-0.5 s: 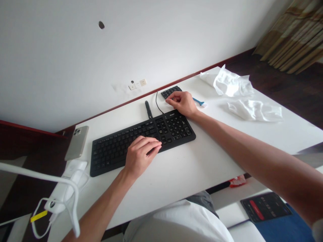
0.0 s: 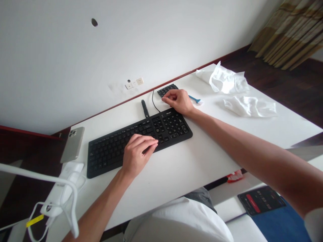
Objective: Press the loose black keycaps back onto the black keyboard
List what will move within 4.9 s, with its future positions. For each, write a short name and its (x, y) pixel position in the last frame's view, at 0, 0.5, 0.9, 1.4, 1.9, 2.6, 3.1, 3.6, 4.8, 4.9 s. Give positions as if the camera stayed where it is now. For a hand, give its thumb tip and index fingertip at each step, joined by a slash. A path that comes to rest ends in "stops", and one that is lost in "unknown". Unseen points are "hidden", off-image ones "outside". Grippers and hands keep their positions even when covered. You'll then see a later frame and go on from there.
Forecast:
black keycap: hidden hidden hidden hidden hidden hidden hidden (166, 100) (158, 107) (155, 111)
left hand: (156, 144)/(159, 143) (155, 145)/(159, 143) (155, 143)/(157, 143) (156, 144)/(158, 145) (155, 145)/(157, 147) (156, 145)/(159, 144) (156, 149)/(160, 144) (161, 150)/(159, 146) stops
right hand: (164, 99)/(165, 101) (164, 99)/(165, 101) (164, 100)/(165, 102) (163, 100)/(165, 102) (163, 101)/(165, 102) (163, 101)/(164, 103) (163, 101)/(164, 103) (174, 92)/(167, 89) (159, 106)/(160, 107) (157, 111)/(157, 109)

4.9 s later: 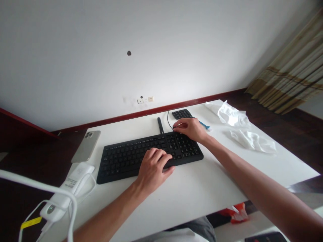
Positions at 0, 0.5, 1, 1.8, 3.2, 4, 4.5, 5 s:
black keycap: (174, 129) (170, 145) (169, 152) (172, 154) hidden hidden hidden hidden
black keycap: hidden (183, 123) (183, 123) (183, 123) (183, 123) (182, 126) (178, 129) (171, 156)
left hand: (173, 165)/(172, 158) (172, 166)/(166, 144) (173, 167)/(165, 144) (172, 167)/(173, 154) (173, 165)/(175, 155) (173, 166)/(173, 154) (173, 166)/(169, 156) (173, 168)/(170, 162)
right hand: (175, 129)/(174, 128) (174, 149)/(167, 143) (174, 154)/(171, 153) (174, 154)/(171, 155) (188, 119)/(187, 120) (183, 125)/(183, 126) (180, 129)/(179, 128) (176, 157)/(172, 156)

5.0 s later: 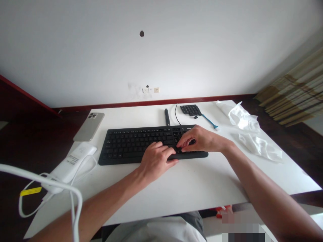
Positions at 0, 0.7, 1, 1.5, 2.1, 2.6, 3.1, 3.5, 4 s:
black keycap: (196, 117) (196, 117) (196, 117) (196, 117) (196, 117) (196, 117) (196, 117) (196, 119) (187, 131)
left hand: (176, 161)/(174, 155) (176, 161)/(171, 158) (176, 161)/(171, 158) (176, 160)/(171, 158) (176, 159)/(174, 155) (179, 159)/(183, 153) (174, 161)/(183, 152) (175, 161)/(183, 153) (183, 178)/(187, 179)
right hand: (183, 151)/(178, 149) (182, 151)/(178, 155) (181, 152)/(178, 156) (185, 151)/(182, 159) (181, 151)/(180, 154) (200, 113)/(198, 113) (199, 118)/(196, 117) (197, 119)/(196, 120) (190, 132)/(186, 130)

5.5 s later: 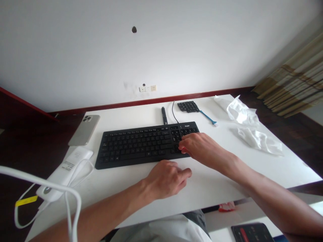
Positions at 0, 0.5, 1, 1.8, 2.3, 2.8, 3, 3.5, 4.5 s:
black keycap: hidden hidden (183, 109) (180, 113) (181, 114) (183, 113) (178, 122) (175, 136) (173, 141)
right hand: (187, 148)/(185, 155) (183, 150)/(183, 144) (186, 109)/(185, 107) (182, 116)/(181, 114) (182, 116)/(177, 113) (182, 116)/(180, 112) (180, 125)/(178, 120) (178, 141)/(175, 135) (175, 141)/(173, 141)

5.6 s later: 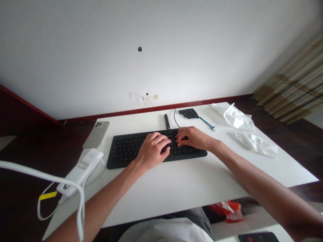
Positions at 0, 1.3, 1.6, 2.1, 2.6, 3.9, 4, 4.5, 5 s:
black keycap: hidden hidden hidden (187, 115) (185, 117) (183, 139) (183, 140) (182, 142) (181, 144)
left hand: (169, 146)/(171, 142) (179, 153)/(181, 143) stops

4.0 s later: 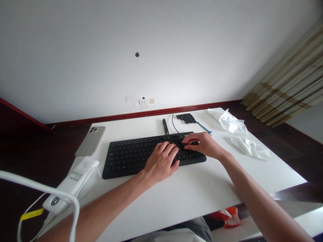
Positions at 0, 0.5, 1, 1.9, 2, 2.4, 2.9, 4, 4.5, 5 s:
left hand: (179, 160)/(180, 150) (179, 160)/(179, 150) (179, 160)/(180, 148) (179, 160)/(181, 147) (181, 162)/(182, 147) (182, 166)/(185, 145) (183, 166)/(184, 147) stops
right hand: (185, 147)/(183, 143) (184, 148)/(182, 148) (182, 149)/(182, 150) (187, 136)/(188, 137) (192, 129)/(193, 130) (202, 120)/(201, 121) (199, 123)/(198, 124) (175, 127)/(186, 134) (172, 122)/(179, 125) (186, 115)/(185, 119)

